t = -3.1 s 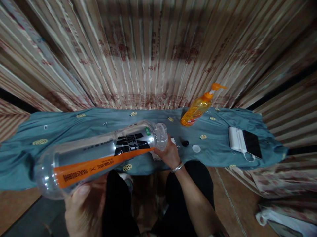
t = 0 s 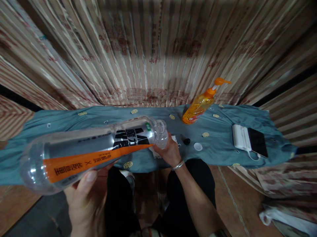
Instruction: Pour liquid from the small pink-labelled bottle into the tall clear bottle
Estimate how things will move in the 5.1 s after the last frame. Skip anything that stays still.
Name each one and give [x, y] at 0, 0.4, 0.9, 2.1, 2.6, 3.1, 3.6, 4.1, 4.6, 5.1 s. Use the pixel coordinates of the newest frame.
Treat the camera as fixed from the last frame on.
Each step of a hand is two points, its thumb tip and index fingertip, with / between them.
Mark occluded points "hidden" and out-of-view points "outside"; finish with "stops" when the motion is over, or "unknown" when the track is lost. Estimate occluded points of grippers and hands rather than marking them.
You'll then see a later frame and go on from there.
left hand: [99, 165]/[79, 144] [101, 163]/[67, 138] unknown

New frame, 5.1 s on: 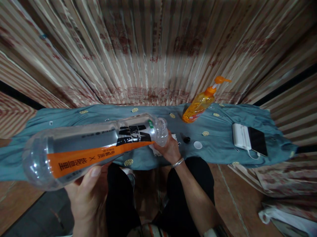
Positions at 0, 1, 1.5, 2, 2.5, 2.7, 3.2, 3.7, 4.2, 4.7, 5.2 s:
left hand: [104, 159]/[87, 142] [105, 160]/[90, 147] [104, 160]/[89, 146] [104, 161]/[91, 150] [106, 159]/[88, 142] [105, 160]/[88, 146] [103, 161]/[88, 151] [104, 161]/[92, 165] [105, 160]/[85, 145] [105, 160]/[91, 153] [104, 160]/[94, 165]

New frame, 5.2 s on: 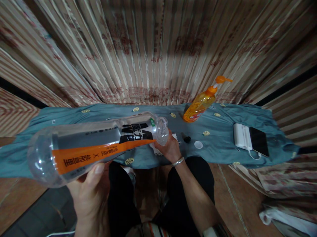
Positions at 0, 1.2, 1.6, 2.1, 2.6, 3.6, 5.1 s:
left hand: [106, 157]/[96, 162] [106, 160]/[93, 149] [106, 161]/[93, 152] [106, 162]/[97, 160] [106, 163]/[98, 165] [107, 162]/[97, 158] [108, 160]/[84, 139]

